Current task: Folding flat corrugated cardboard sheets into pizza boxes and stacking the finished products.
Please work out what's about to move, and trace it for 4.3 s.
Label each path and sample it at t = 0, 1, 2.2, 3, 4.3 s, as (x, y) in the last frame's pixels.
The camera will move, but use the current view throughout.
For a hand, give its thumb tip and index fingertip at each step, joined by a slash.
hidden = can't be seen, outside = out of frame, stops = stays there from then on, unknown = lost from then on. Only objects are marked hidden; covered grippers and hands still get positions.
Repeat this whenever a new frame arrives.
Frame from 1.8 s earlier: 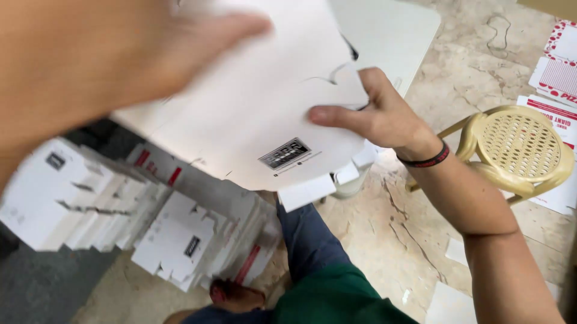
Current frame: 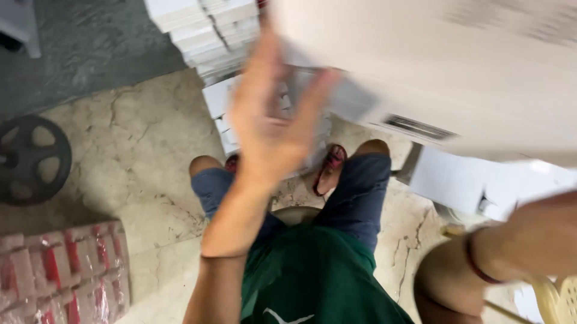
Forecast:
stack of flat white box blanks: (433, 72) (247, 100) (242, 96) (239, 104) (256, 107)
left hand: (331, 75)/(281, 25) (224, 114)/(209, 106) (246, 67)/(235, 70) (263, 73)/(241, 84) (259, 80)/(259, 73)

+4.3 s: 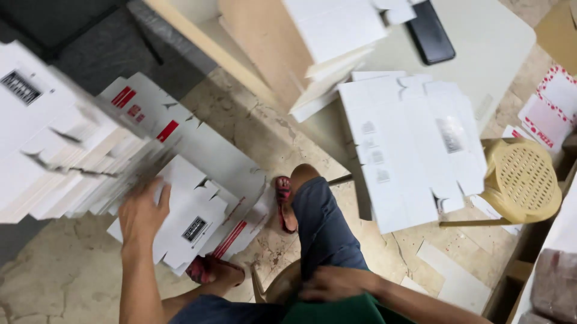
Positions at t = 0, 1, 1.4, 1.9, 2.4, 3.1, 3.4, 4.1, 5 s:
left hand: (166, 188)/(161, 180) (411, 156)/(359, 121) (433, 175)/(372, 137) (408, 176)/(363, 140) (409, 177)/(361, 140) (416, 178)/(374, 134) (419, 178)/(373, 135) (410, 185)/(363, 142) (408, 184)/(364, 140)
right hand: (279, 280)/(280, 284) (452, 42)/(458, 22) (464, 120)/(461, 131) (456, 125)/(473, 126) (459, 127)/(475, 126) (433, 45)/(439, 21) (444, 31)/(448, 14) (459, 118)/(471, 116) (458, 125)/(483, 114)

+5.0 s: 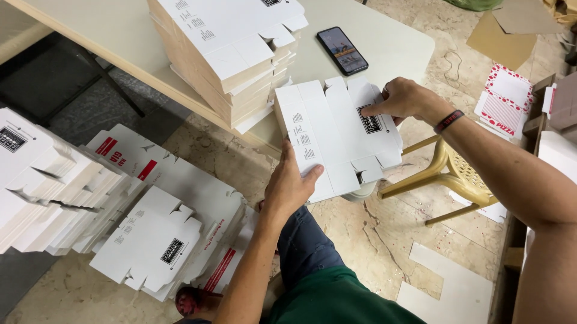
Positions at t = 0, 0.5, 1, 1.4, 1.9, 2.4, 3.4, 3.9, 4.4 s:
stack of flat white box blanks: (336, 137) (340, 129) (369, 125) (358, 117) (349, 119) (253, 244) outside outside outside
left hand: (319, 167)/(285, 139) (321, 167)/(284, 144) (290, 136)/(267, 87) (303, 142)/(272, 99) (295, 145)/(276, 121) (227, 265)/(180, 235) outside outside outside
right hand: (360, 117)/(383, 106) (367, 89)/(361, 102) (373, 115)/(368, 94) (390, 117)/(416, 33) (333, 109)/(359, 86) (300, 222)/(306, 184) outside outside outside

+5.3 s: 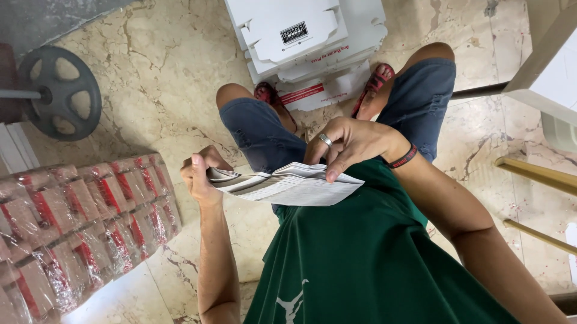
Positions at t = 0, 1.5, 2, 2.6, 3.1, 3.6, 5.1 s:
stack of flat white box blanks: (284, 184) (281, 176) (280, 173) stops
right hand: (325, 180)/(303, 166) (321, 159)/(300, 156) (320, 181)/(299, 158) (319, 188)/(298, 164) (317, 179)/(296, 161) (312, 189)/(293, 167) (310, 181)/(291, 162)

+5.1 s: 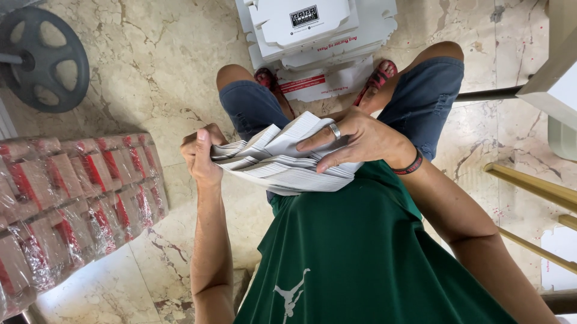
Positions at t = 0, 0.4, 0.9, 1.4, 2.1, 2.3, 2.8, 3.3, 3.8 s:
right hand: (316, 170)/(298, 148) (317, 167)/(296, 144) (314, 174)/(298, 144) (310, 144)/(291, 150) (310, 174)/(294, 147) (307, 153)/(291, 145) (305, 176)/(290, 149) (306, 171)/(292, 150) (306, 172)/(285, 147)

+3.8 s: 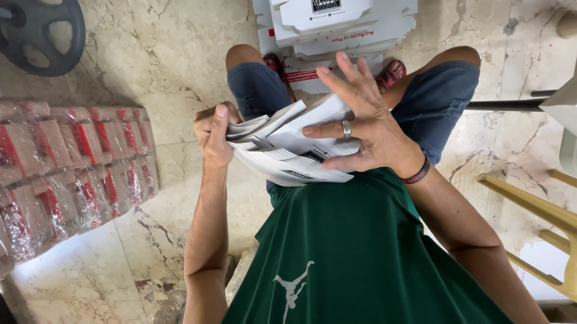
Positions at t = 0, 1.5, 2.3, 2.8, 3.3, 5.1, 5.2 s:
stack of flat white box blanks: (290, 144) (289, 144) (288, 144) (289, 146) (288, 149) (298, 133) (290, 115)
left hand: (222, 107)/(239, 130) (224, 108)/(239, 131) (225, 107)/(238, 131) (224, 108)/(240, 130) (225, 103)/(244, 126) (250, 159)/(252, 125) (243, 140)/(247, 102)
right hand: (321, 162)/(302, 134) (310, 163)/(299, 139) (305, 168)/(296, 142) (305, 155)/(296, 141) (305, 145)/(296, 144) (554, 187)/outside (471, 187)/outside

